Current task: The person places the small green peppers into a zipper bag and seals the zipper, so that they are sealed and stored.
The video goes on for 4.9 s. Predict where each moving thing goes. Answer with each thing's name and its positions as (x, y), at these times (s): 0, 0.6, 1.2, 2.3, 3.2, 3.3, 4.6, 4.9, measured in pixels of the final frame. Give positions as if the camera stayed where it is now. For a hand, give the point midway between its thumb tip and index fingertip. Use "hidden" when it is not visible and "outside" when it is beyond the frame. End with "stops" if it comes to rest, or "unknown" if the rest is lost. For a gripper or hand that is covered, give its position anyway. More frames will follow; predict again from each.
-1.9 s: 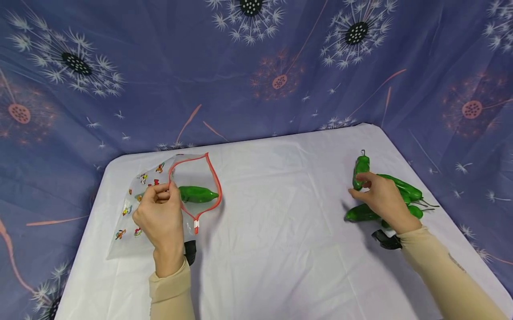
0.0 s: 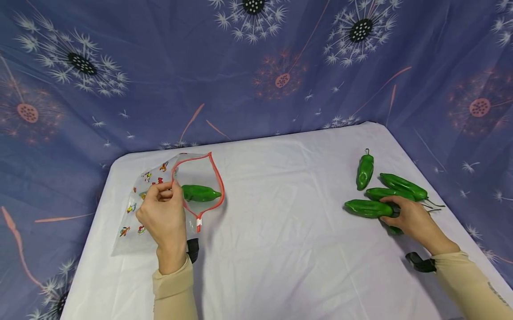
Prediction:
small green pepper: (369, 208) (367, 204) (355, 187) (309, 168) (271, 166) (266, 167) (219, 178) (215, 179)
right hand: (384, 212) (381, 210) (368, 191) (323, 172) (285, 170) (280, 171) (235, 180) (230, 180)

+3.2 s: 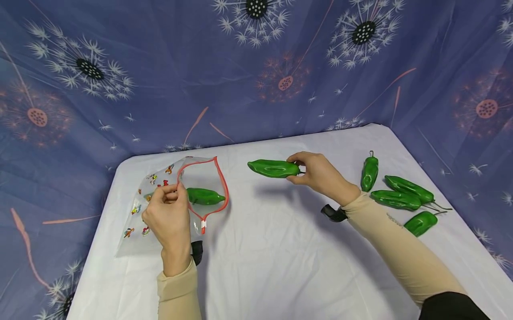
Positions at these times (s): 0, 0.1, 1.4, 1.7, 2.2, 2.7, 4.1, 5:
small green pepper: (274, 168) (269, 169) (223, 180) (219, 181) (211, 183) (207, 182) (202, 189) (206, 192)
right hand: (288, 172) (283, 173) (238, 182) (234, 182) (226, 184) (221, 185) (208, 182) (239, 171)

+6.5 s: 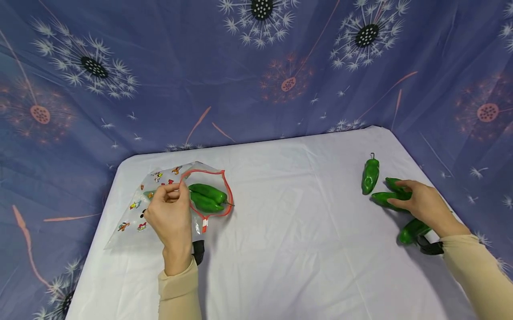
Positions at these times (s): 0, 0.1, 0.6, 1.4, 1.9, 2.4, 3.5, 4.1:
small green pepper: (390, 200) (390, 200) (390, 200) (397, 202) (398, 202) (398, 199) (372, 176) (352, 167)
right hand: (396, 194) (397, 196) (412, 204) (420, 210) (421, 210) (422, 207) (392, 183) (371, 172)

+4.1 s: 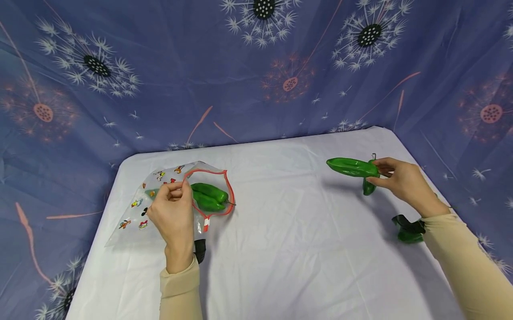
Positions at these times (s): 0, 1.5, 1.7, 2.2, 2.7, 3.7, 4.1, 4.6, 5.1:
small green pepper: (354, 167) (277, 168) (263, 172) (238, 184) (219, 189) (206, 190) (204, 192) (208, 192) (212, 194)
right hand: (372, 173) (296, 171) (283, 175) (258, 185) (240, 191) (217, 193) (209, 195) (221, 190) (252, 174)

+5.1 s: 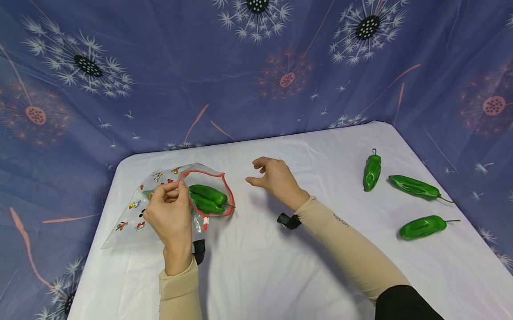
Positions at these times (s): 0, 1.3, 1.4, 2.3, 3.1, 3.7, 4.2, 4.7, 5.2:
small green pepper: (372, 172) (372, 172) (372, 172) (375, 172) (373, 171) (372, 167) (358, 159) (342, 156) (319, 158)
right hand: (249, 173) (331, 153) (336, 154) (377, 165) (377, 172) (377, 168) (362, 161) (345, 157) (321, 159)

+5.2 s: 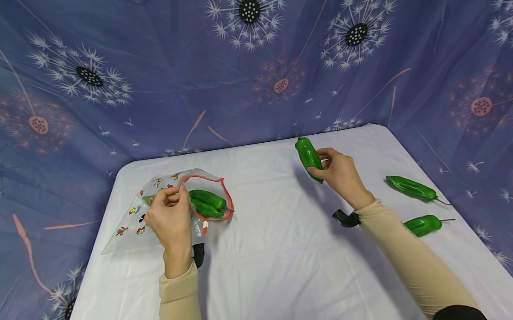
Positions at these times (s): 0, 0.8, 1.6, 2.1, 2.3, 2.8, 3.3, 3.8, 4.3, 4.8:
small green pepper: (309, 159) (279, 170) (243, 196) (239, 201) (240, 207) (217, 202) (199, 195) hidden hidden hidden
right hand: (316, 161) (283, 174) (249, 203) (244, 210) (246, 214) (222, 209) (199, 200) (200, 196) (232, 186) (271, 174)

